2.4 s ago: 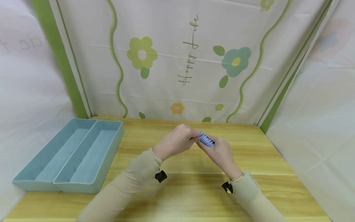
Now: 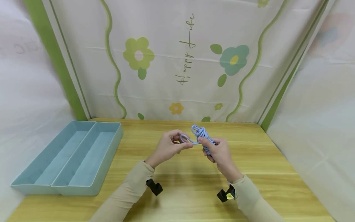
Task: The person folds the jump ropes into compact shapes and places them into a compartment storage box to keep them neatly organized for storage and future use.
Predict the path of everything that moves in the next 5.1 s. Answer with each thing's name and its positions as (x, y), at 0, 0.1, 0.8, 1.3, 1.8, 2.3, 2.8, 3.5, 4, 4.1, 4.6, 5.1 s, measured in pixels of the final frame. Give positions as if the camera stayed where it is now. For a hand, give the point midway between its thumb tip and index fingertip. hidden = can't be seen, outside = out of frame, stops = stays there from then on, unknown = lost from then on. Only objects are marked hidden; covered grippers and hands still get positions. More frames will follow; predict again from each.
light blue jump rope: (205, 141) (205, 140) (206, 139) (202, 139) (200, 140) (198, 142) (197, 144) (197, 145) (194, 147) (193, 147) (191, 155) (191, 153)
left hand: (192, 144) (191, 141) (191, 135) (190, 137) (188, 136) (185, 137) (187, 142) (186, 142) (184, 139) (183, 139) (182, 141) (178, 135)
right hand: (201, 144) (200, 143) (201, 143) (197, 145) (195, 147) (194, 150) (193, 152) (192, 152) (190, 155) (190, 156) (185, 161) (184, 153)

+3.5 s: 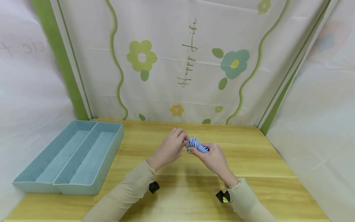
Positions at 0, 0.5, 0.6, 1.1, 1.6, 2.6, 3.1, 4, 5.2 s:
light blue jump rope: (197, 146) (195, 148) (194, 148) (192, 155) (192, 154) (195, 154) (204, 143) (211, 141) (212, 138)
left hand: (187, 142) (185, 140) (184, 139) (183, 141) (179, 136) (189, 153) (193, 150) (195, 155) (184, 147)
right hand: (193, 153) (191, 156) (191, 157) (186, 162) (186, 153) (189, 154) (204, 140) (209, 139) (212, 134)

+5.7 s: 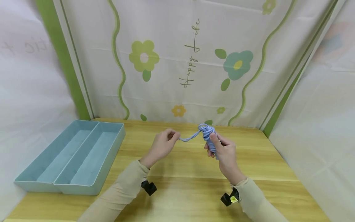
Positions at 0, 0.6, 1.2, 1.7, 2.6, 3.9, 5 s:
light blue jump rope: (211, 139) (209, 137) (206, 139) (201, 140) (198, 138) (189, 137) (169, 135)
left hand: (180, 136) (191, 140) (194, 139) (194, 138) (203, 145) (194, 143) (172, 142)
right hand: (210, 135) (208, 133) (206, 133) (200, 137) (199, 136) (195, 139) (199, 142)

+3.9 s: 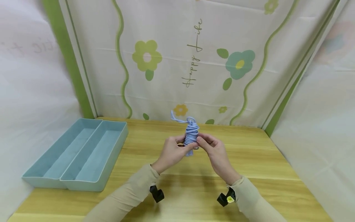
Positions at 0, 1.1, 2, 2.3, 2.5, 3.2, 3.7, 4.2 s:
light blue jump rope: (191, 135) (172, 133) (134, 135) (119, 136) (113, 138) (107, 143) (106, 149) (105, 153)
left hand: (197, 141) (175, 141) (138, 141) (121, 143) (113, 145) (104, 150) (102, 156) (103, 161)
right hand: (198, 138) (202, 140) (209, 139) (209, 139) (210, 138) (212, 139) stops

